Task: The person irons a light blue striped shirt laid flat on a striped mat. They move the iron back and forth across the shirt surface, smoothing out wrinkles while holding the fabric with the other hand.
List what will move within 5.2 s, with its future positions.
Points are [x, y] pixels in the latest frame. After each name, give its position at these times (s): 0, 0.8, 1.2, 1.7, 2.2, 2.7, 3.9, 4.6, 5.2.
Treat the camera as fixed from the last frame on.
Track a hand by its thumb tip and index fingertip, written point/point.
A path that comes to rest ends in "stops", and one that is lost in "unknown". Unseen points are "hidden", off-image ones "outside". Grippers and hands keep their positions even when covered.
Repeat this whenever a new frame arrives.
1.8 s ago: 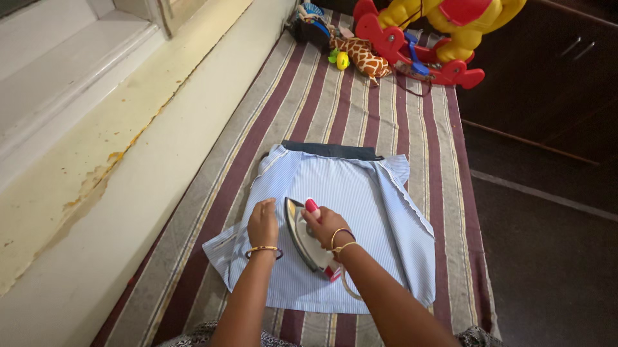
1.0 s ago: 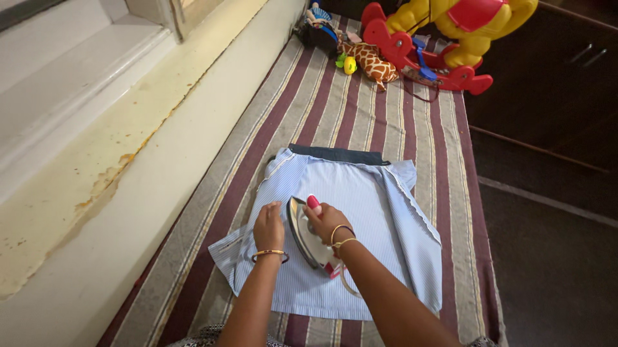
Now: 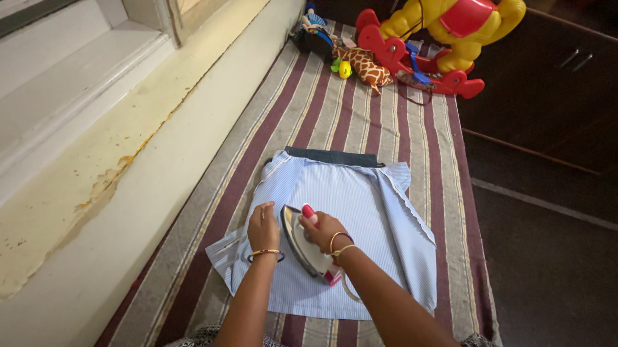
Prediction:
white and pink clothes iron: [310, 245] [315, 264] [316, 269] [316, 277] [316, 281] [317, 279] [320, 292] [318, 292] [324, 298]
right hand: [298, 217]/[310, 226] [303, 243]/[312, 250] [303, 253]/[312, 256] [304, 264]/[313, 261] [305, 270]/[316, 268] [306, 265]/[319, 264] [311, 293]/[322, 284] [312, 299]/[321, 288] [320, 309]/[333, 300]

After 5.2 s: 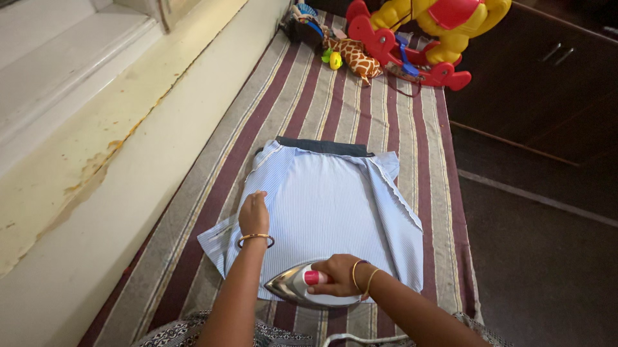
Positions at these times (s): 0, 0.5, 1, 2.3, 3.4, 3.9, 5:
white and pink clothes iron: [314, 283] [306, 288] [313, 288] [341, 284] [327, 270] [318, 258] [314, 244]
left hand: [259, 194]/[266, 195] [258, 195]/[265, 197] [257, 195]/[265, 197] [263, 193]/[269, 196] [273, 197]/[277, 207] [274, 197]/[276, 203] [275, 198]/[277, 208]
right hand: [309, 293]/[322, 286] [303, 297]/[317, 287] [310, 294]/[325, 290] [338, 292]/[351, 284] [317, 264]/[330, 257] [309, 244]/[323, 240] [302, 222]/[317, 230]

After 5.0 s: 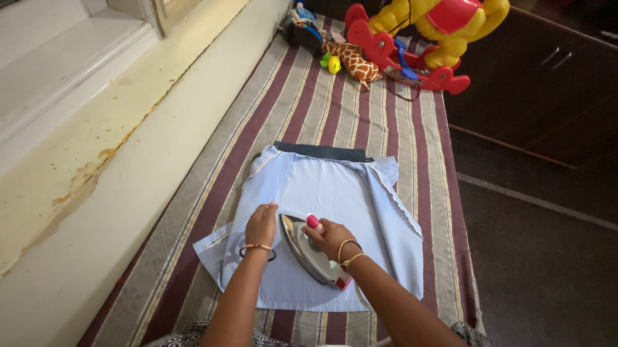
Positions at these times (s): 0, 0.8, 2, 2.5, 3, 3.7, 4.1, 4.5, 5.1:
white and pink clothes iron: [314, 251] [323, 263] [319, 233] [322, 235] [329, 250] [337, 253] [336, 243] [336, 234] [336, 224]
right hand: [302, 229]/[317, 236] [313, 240]/[328, 247] [309, 204]/[322, 212] [311, 206]/[323, 216] [321, 223]/[332, 231] [328, 226]/[340, 235] [328, 216]/[341, 223] [329, 204]/[341, 211] [329, 195]/[341, 202]

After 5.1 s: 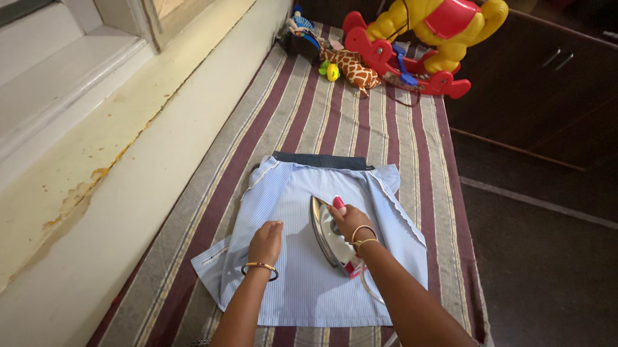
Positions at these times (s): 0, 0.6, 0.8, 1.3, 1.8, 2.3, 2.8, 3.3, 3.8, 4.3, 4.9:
white and pink clothes iron: [336, 236] [346, 251] [350, 257] [357, 266] [356, 256] [357, 241] [358, 232] [360, 236] [368, 256] [378, 271] [378, 265]
right hand: [329, 206]/[341, 212] [339, 220]/[351, 229] [343, 226]/[356, 236] [351, 235]/[362, 248] [352, 225]/[363, 238] [353, 211]/[362, 224] [353, 201]/[362, 216] [356, 205]/[366, 220] [365, 225]/[373, 240] [375, 240]/[382, 256] [377, 232]/[384, 249]

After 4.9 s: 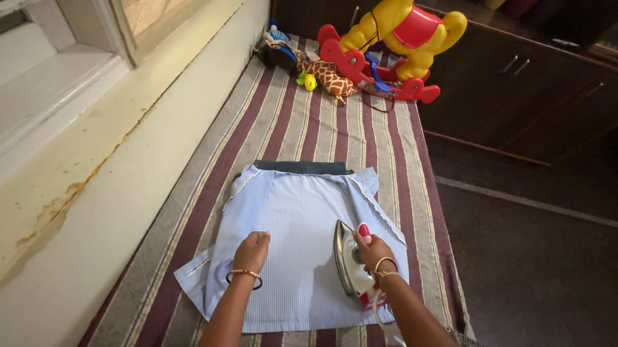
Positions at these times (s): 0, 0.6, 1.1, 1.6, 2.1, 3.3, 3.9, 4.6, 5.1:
white and pink clothes iron: [357, 264] [356, 250] [354, 240] [355, 234] [353, 243] [350, 253] [345, 237] [339, 220] [335, 209]
right hand: [353, 232]/[362, 249] [354, 219]/[362, 236] [352, 210]/[360, 226] [351, 203]/[360, 221] [349, 211]/[358, 232] [345, 222]/[354, 238] [340, 207]/[349, 223] [334, 192]/[343, 208] [331, 179]/[339, 197]

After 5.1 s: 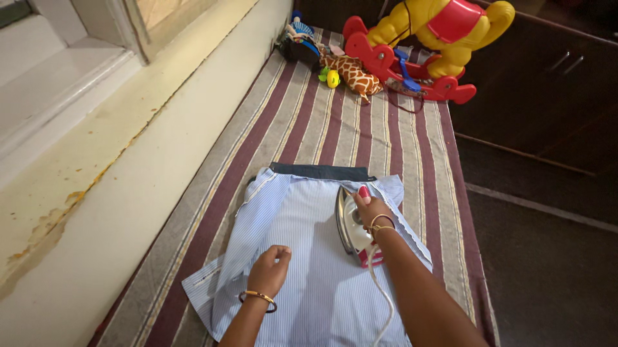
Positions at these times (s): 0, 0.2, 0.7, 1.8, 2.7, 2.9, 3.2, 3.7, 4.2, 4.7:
left hand: [289, 251]/[287, 252] [289, 251]/[287, 253] [288, 251]/[286, 252] [289, 250]/[287, 252] [289, 251]/[287, 253] [289, 252]/[287, 253] [289, 253]/[287, 254] [289, 253]/[286, 254] [289, 252]/[286, 253] [281, 245]/[274, 239]
right hand: [354, 193]/[362, 211] [355, 190]/[363, 209] [357, 193]/[365, 211] [366, 197]/[374, 216] [368, 188]/[373, 209] [366, 191]/[376, 211] [363, 198]/[371, 218] [360, 202]/[368, 220] [360, 199]/[369, 218] [360, 191]/[368, 210]

